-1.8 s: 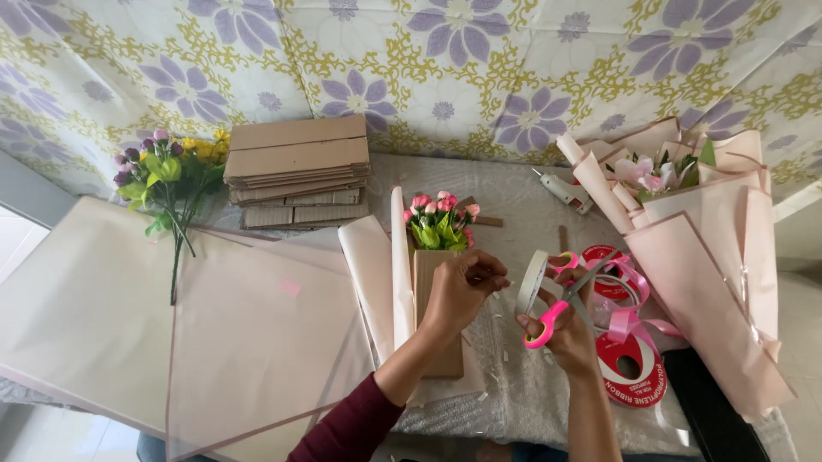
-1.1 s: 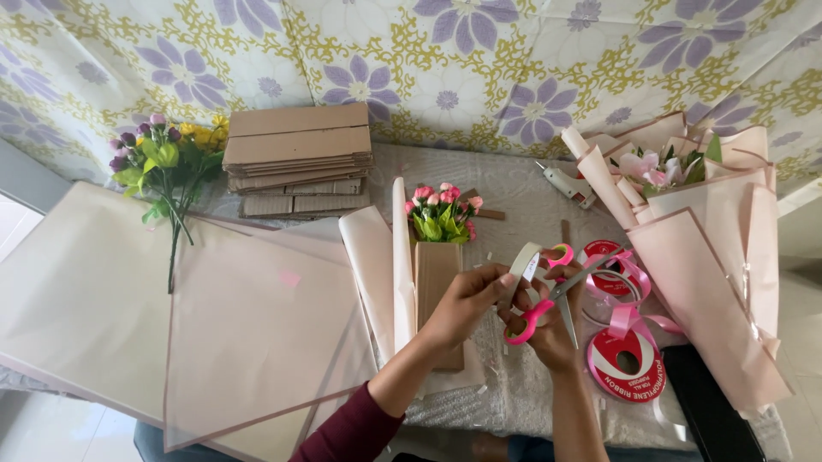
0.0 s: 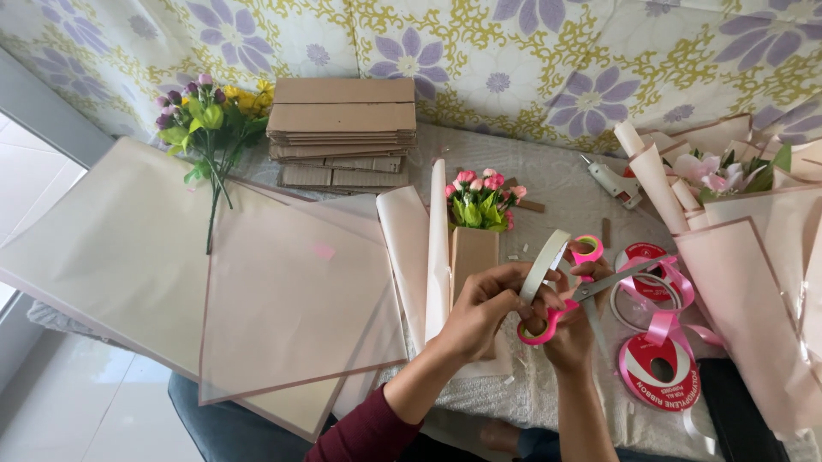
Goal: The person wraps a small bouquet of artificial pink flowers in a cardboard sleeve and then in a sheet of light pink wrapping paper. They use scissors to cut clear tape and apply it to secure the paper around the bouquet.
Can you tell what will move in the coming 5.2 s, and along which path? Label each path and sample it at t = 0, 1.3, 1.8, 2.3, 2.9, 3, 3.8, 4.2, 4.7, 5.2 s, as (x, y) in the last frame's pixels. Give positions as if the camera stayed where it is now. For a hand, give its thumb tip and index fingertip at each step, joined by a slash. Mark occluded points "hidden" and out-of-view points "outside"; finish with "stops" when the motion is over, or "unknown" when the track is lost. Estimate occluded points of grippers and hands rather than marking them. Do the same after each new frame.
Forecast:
pink-handled scissors: (574, 296) (559, 294) (571, 295) (573, 302) (575, 300) (575, 301) (575, 300) (557, 291) (536, 295) (557, 306)
roll of clear tape: (545, 267) (524, 265) (540, 265) (540, 272) (544, 271) (545, 271) (546, 270) (518, 284) (520, 297) (528, 309)
left hand: (526, 305)/(557, 275) (505, 291)/(533, 274) (518, 290)/(514, 277) (509, 290)/(501, 295) (514, 283)/(515, 276) (513, 282)/(515, 278) (515, 281)/(510, 276) (501, 273)/(498, 275) (480, 300)/(482, 269) (540, 344)/(536, 260)
right hand: (605, 317)/(571, 297) (506, 303)/(553, 277) (516, 300)/(566, 276) (514, 308)/(565, 278) (521, 303)/(573, 276) (521, 303)/(573, 274) (518, 302)/(571, 277) (510, 307)/(541, 272) (502, 340)/(529, 292) (516, 345)/(545, 284)

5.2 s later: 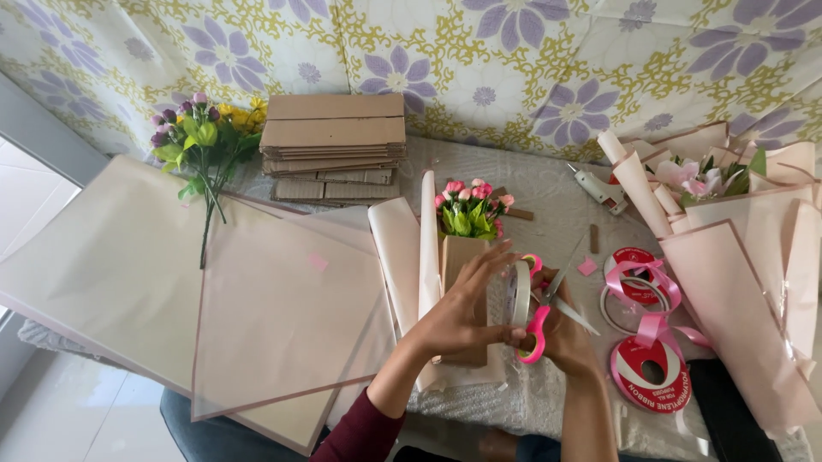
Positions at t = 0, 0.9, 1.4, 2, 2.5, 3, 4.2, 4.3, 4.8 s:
pink-handled scissors: (546, 300) (546, 284) (602, 274) (547, 263) (594, 328) (555, 329) (565, 333) (564, 323) (569, 323)
roll of clear tape: (518, 303) (491, 300) (493, 334) (485, 356) (471, 346) (479, 348) (549, 338) stops
left hand: (528, 334)/(523, 255) (514, 329)/(505, 253) (532, 324)/(503, 292) (522, 344)/(533, 274) (495, 345)/(513, 259) (507, 350)/(527, 266) (563, 369)/(552, 283) (550, 376)/(543, 294) (474, 369)/(471, 322)
right hand: (507, 339)/(534, 281) (516, 291)/(520, 267) (552, 271)/(571, 257) (523, 272)/(536, 245) (583, 371)/(566, 334) (565, 378)/(556, 353) (589, 357)/(587, 360) (577, 340)/(573, 342) (469, 321)/(474, 301)

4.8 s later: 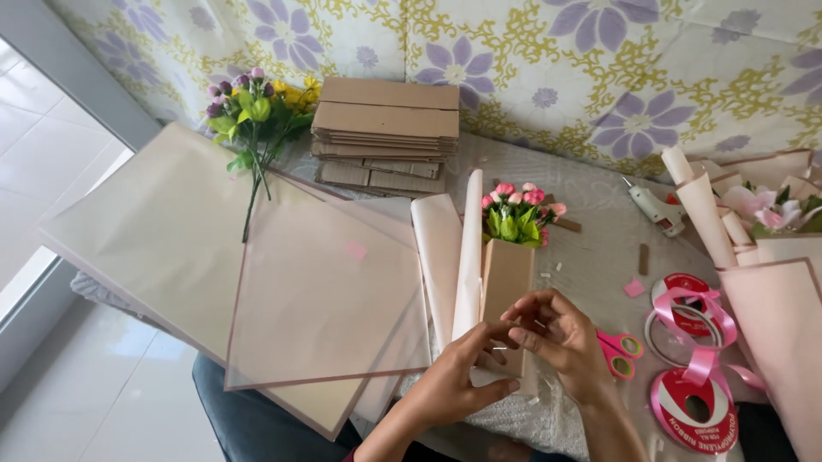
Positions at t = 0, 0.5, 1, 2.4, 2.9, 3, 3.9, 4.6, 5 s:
pink flower bouquet in cardboard sleeve: (510, 267) (510, 267) (510, 267) (504, 269) (507, 271) (509, 271) (567, 331) hidden hidden
folded light pink wrapping paper: (452, 262) (452, 262) (463, 263) (458, 259) (459, 258) (461, 258) (538, 261) stops
left hand: (517, 384)/(517, 334) (496, 369)/(502, 318) (468, 332)/(456, 308) (489, 351)/(473, 315) (476, 335)/(477, 327) (478, 333)/(477, 329) (566, 349)/(560, 323) (561, 352)/(571, 310) (565, 354)/(570, 309)
right hand: (513, 332)/(520, 312) (501, 317)/(500, 316) (487, 330)/(533, 271) (484, 330)/(512, 280) (486, 330)/(514, 283) (490, 329)/(519, 285) (584, 349)/(634, 321) (597, 338)/(612, 314) (587, 331)/(594, 309)

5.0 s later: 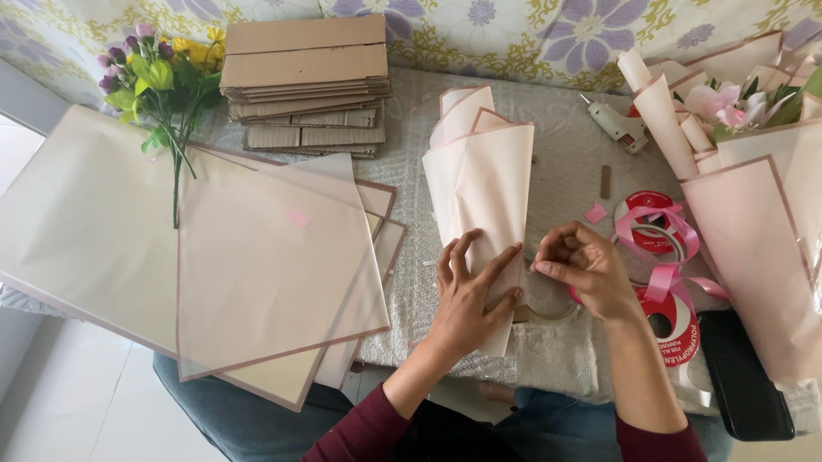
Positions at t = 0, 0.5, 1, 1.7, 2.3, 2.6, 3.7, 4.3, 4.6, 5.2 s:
pink flower bouquet in cardboard sleeve: hidden hidden hidden hidden hidden (526, 267) (517, 269) (505, 245) (484, 230) (474, 209)
folded light pink wrapping paper: (483, 207) (483, 206) (482, 207) (481, 209) (480, 210) (478, 212) (475, 214) (464, 215) (437, 217) (433, 200)
left hand: (515, 295)/(517, 248) (517, 296)/(517, 248) (516, 298)/(516, 249) (517, 298)/(517, 248) (515, 298)/(514, 249) (514, 297)/(512, 246) (515, 295)/(509, 245) (480, 276)/(431, 235) (467, 271)/(439, 243) (420, 244)/(450, 239)
right hand: (537, 268)/(543, 244) (529, 269)/(534, 243) (524, 271)/(531, 249) (521, 275)/(525, 253) (522, 267)/(552, 213) (522, 250)/(539, 220) (514, 249)/(518, 244) (525, 261)/(525, 244) (487, 271)/(508, 242) (481, 271)/(503, 251)

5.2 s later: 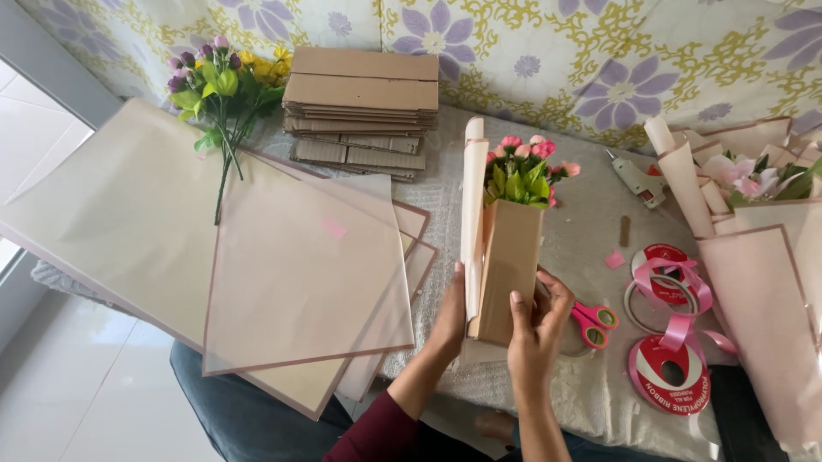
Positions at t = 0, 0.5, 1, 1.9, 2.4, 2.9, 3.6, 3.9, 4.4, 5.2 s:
pink flower bouquet in cardboard sleeve: (514, 237) (488, 243) (481, 242) (483, 242) (462, 239) stops
folded light pink wrapping paper: (473, 225) (451, 228) (449, 231) (448, 229) (432, 229) (430, 232) stops
left hand: (458, 264)/(481, 264) (461, 278)/(443, 255) (446, 257)/(445, 242) (450, 264)/(444, 251) (432, 241)/(413, 225) (436, 204)/(416, 189) (420, 186)/(411, 178) (420, 177)/(410, 178) (438, 169)/(406, 133) (387, 161)/(428, 164)
right hand: (518, 295)/(539, 279) (490, 294)/(513, 267) (482, 292)/(500, 264) (489, 290)/(500, 264) (468, 291)/(485, 258) (469, 291)/(482, 282) (469, 290)/(487, 264) stops

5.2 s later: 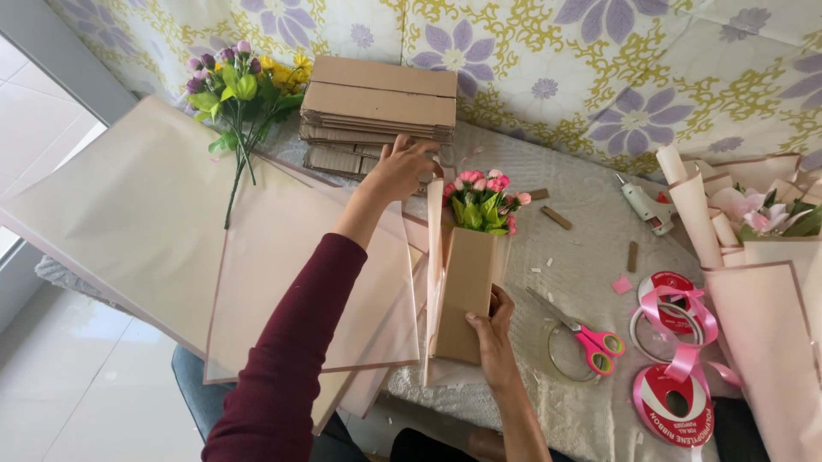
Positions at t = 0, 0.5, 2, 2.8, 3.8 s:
pink flower bouquet in cardboard sleeve: (470, 262) (470, 263) (472, 265) (481, 266) (491, 268)
folded light pink wrapping paper: (434, 255) (437, 256) (438, 254) (445, 254) (455, 254)
left hand: (398, 178)/(438, 183) (397, 190)/(439, 186) (434, 297)/(435, 299) (455, 302)/(447, 308) (470, 305)/(456, 309)
right hand: (473, 312)/(491, 288) (474, 313)/(490, 290) (463, 308)/(482, 294) (460, 327)/(486, 301) (476, 317)/(497, 305)

